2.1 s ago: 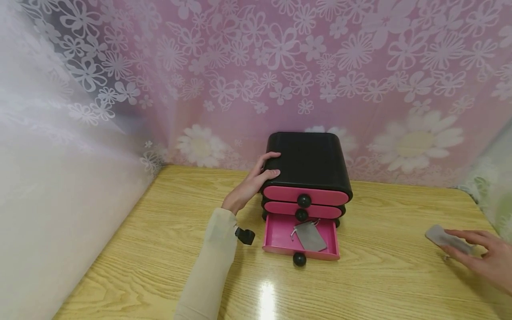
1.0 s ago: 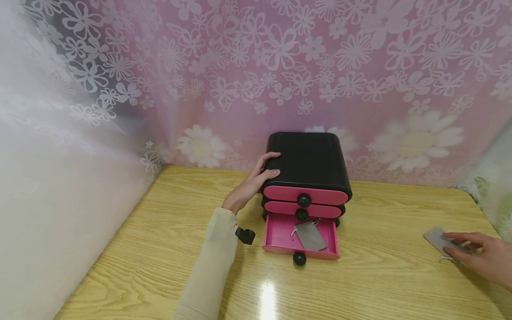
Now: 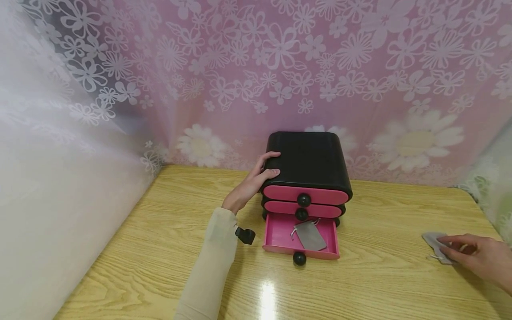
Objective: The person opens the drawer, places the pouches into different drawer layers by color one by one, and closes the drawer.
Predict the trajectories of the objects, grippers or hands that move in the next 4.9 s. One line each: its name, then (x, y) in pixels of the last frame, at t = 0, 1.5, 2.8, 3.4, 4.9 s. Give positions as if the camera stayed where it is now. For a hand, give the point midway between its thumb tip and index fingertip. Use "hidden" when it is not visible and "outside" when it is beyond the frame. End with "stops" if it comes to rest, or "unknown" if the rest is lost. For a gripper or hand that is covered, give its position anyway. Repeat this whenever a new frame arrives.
gray drawstring pouch: (439, 247) (423, 243) (382, 237) (363, 236) (326, 229)
right hand: (444, 241) (429, 242) (389, 239) (370, 238) (334, 231)

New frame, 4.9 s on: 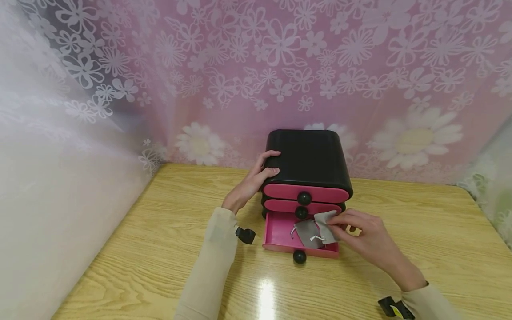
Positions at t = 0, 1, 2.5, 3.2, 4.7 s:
gray drawstring pouch: (326, 227) (317, 229) (310, 231) (315, 224) (315, 224)
right hand: (335, 228) (324, 233) (325, 238) (328, 253) (307, 258)

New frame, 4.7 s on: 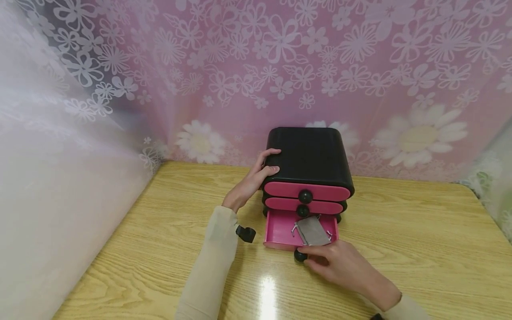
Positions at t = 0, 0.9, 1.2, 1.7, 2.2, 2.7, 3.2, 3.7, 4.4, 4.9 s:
pink drawer with black knob: (302, 236) (301, 235) (301, 235) (302, 232) (302, 230) (301, 228) (302, 226) (302, 224) (301, 220) (302, 217)
right hand: (308, 257) (303, 254) (303, 254) (305, 250) (306, 245) (306, 240) (307, 237) (307, 234) (307, 228) (308, 226)

